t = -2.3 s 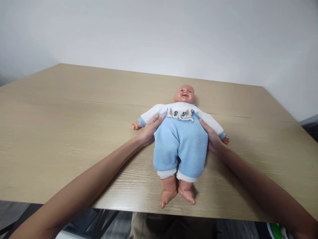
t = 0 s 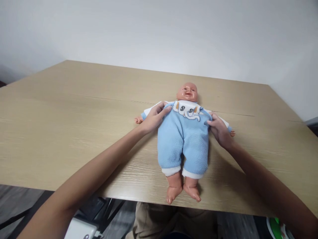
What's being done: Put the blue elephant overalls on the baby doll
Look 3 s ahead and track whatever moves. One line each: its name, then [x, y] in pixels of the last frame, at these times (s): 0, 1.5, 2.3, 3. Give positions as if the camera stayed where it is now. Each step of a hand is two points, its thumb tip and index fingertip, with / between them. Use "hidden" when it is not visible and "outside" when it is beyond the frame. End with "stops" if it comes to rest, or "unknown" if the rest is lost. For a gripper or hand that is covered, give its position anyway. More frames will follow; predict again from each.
left hand: [175, 108]/[171, 112] [169, 110]/[166, 114] [162, 110]/[160, 109] [160, 111]/[160, 113]
right hand: [205, 121]/[207, 121] [205, 117]/[202, 115] [183, 96]/[186, 99] [157, 108]/[155, 105]

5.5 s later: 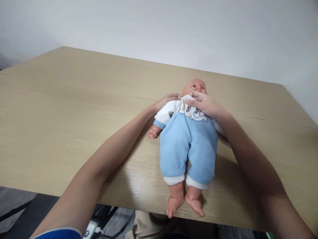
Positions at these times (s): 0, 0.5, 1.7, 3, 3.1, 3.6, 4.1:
right hand: [181, 102]/[187, 103] [186, 107]/[194, 110] [203, 111]/[207, 110] [225, 109]/[235, 105] [218, 110]/[227, 105] [216, 120]/[217, 114] [228, 121]/[215, 114]

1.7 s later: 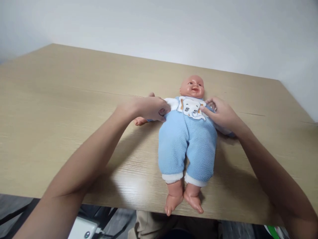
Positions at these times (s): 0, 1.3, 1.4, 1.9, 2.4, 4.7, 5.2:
right hand: [201, 108]/[204, 107] [222, 106]/[232, 102] [215, 107]/[224, 102] [213, 118]/[214, 111] [226, 118]/[213, 112] unknown

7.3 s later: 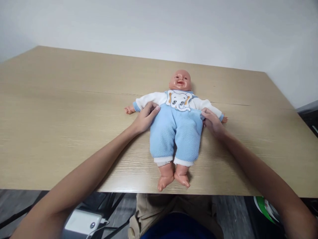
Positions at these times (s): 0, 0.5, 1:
left hand: [161, 107]/[158, 111] [159, 105]/[154, 109] [200, 104]/[199, 100]
right hand: [200, 111]/[203, 118] [199, 116]/[202, 115] [210, 118]/[213, 108]

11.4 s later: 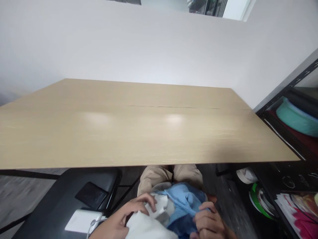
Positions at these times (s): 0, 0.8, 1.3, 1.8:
baby doll in white top: [168, 216] [167, 211] stops
left hand: [143, 231]/[146, 224] [150, 203]/[144, 206] [144, 207]/[138, 209] [146, 203]/[142, 205]
right hand: [190, 235]/outside [159, 183]/[161, 184] [189, 181]/[191, 182] [202, 198]/[204, 202]

